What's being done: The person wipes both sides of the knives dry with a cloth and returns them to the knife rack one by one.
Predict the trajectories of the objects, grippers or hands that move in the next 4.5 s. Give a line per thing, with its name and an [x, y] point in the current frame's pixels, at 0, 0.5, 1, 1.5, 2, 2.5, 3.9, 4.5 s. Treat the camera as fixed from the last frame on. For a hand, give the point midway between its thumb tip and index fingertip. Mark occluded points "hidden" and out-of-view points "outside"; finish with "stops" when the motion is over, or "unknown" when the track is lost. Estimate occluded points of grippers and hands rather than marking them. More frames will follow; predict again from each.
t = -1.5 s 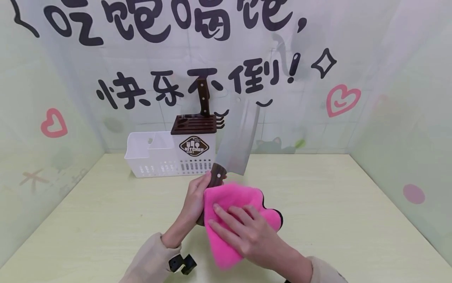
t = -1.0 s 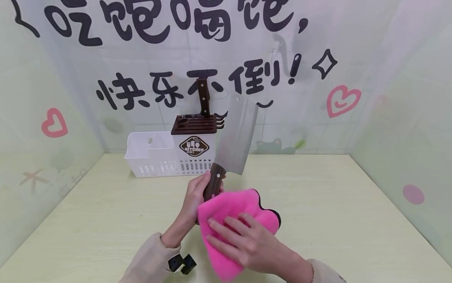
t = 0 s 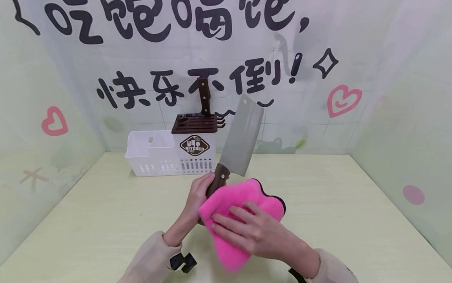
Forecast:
pink cloth: [240, 219] [246, 202] [248, 194] [252, 192] [246, 203] [240, 210] [243, 215] [254, 200]
left hand: [213, 176] [213, 181] [216, 182] [215, 181] [213, 175] [213, 171] [224, 185] [222, 192]
right hand: [214, 227] [223, 203] [226, 191] [229, 192] [222, 204] [214, 214] [220, 220] [232, 201]

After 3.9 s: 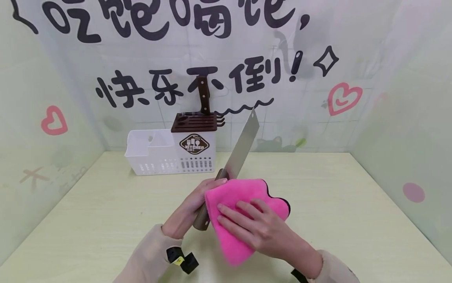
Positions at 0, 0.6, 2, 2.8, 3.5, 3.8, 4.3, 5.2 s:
pink cloth: [243, 215] [254, 201] [255, 197] [254, 191] [255, 187] [255, 187] [252, 191] [249, 204]
left hand: [224, 185] [221, 192] [228, 206] [226, 197] [227, 192] [226, 191] [223, 189] [215, 181]
right hand: [220, 221] [232, 202] [231, 200] [233, 195] [236, 190] [234, 191] [231, 194] [227, 207]

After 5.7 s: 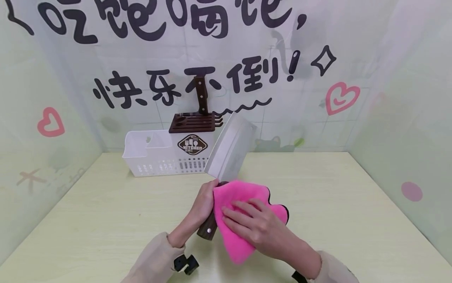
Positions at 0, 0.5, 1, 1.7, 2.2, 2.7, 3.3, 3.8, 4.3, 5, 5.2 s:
steel cleaver with wooden handle: [225, 167] [225, 165] [229, 163] [229, 161] [226, 160] [224, 159] [222, 155] stops
pink cloth: [246, 216] [248, 211] [254, 198] [255, 193] [252, 198] [249, 202] [245, 212] [240, 222] [237, 230] stops
left hand: [214, 185] [219, 182] [224, 185] [225, 185] [220, 183] [218, 176] stops
right hand: [222, 219] [228, 211] [233, 196] [235, 193] [229, 198] [225, 202] [221, 216] [217, 226] [212, 238] [209, 239] [211, 235]

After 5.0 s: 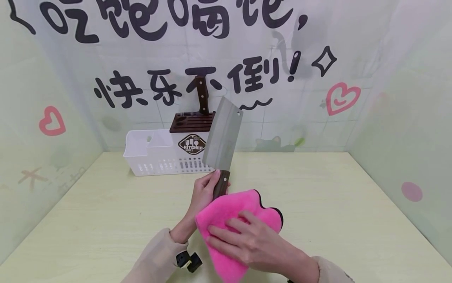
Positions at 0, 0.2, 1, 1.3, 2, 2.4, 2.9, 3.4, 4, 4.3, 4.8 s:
steel cleaver with wooden handle: [221, 153] [222, 152] [227, 157] [228, 158] [230, 160] [231, 159] [230, 160] [229, 158] [229, 155] stops
pink cloth: [237, 230] [237, 227] [245, 211] [248, 205] [250, 194] [253, 190] [252, 194] [250, 198] [247, 206] [246, 210] [243, 223]
left hand: [217, 174] [217, 175] [219, 180] [221, 180] [222, 185] [224, 186] [223, 183] [222, 179] stops
right hand: [210, 239] [212, 235] [221, 212] [224, 204] [229, 193] [232, 189] [230, 195] [227, 199] [222, 207] [221, 211] [218, 226]

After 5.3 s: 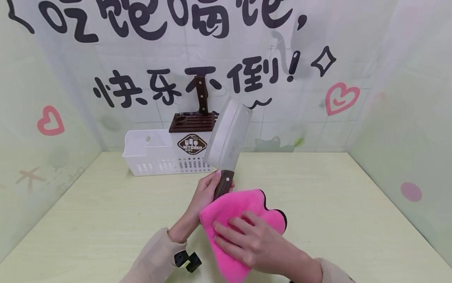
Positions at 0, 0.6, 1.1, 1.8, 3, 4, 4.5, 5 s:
pink cloth: [240, 229] [241, 227] [243, 224] [249, 212] [249, 206] [241, 228] [238, 231] [241, 227]
right hand: [214, 239] [216, 240] [220, 234] [226, 218] [226, 206] [214, 233] [212, 245] [217, 241]

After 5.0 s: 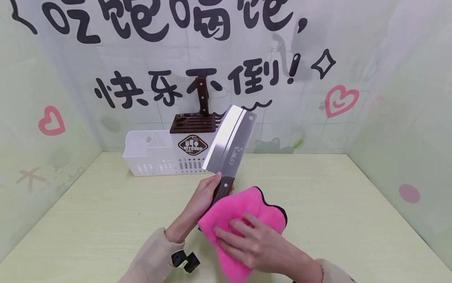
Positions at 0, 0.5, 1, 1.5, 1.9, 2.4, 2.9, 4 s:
steel cleaver with wooden handle: [224, 160] [226, 164] [227, 166] [227, 167] [227, 169] [227, 171] [227, 174] [229, 178]
pink cloth: [242, 227] [249, 217] [253, 207] [256, 196] [261, 190] [265, 181] [272, 173] [284, 160]
left hand: [220, 178] [221, 181] [223, 182] [224, 185] [224, 188] [223, 190] [222, 194] [223, 197]
right hand: [218, 241] [225, 225] [228, 210] [232, 198] [238, 192] [243, 183] [251, 176] [265, 162]

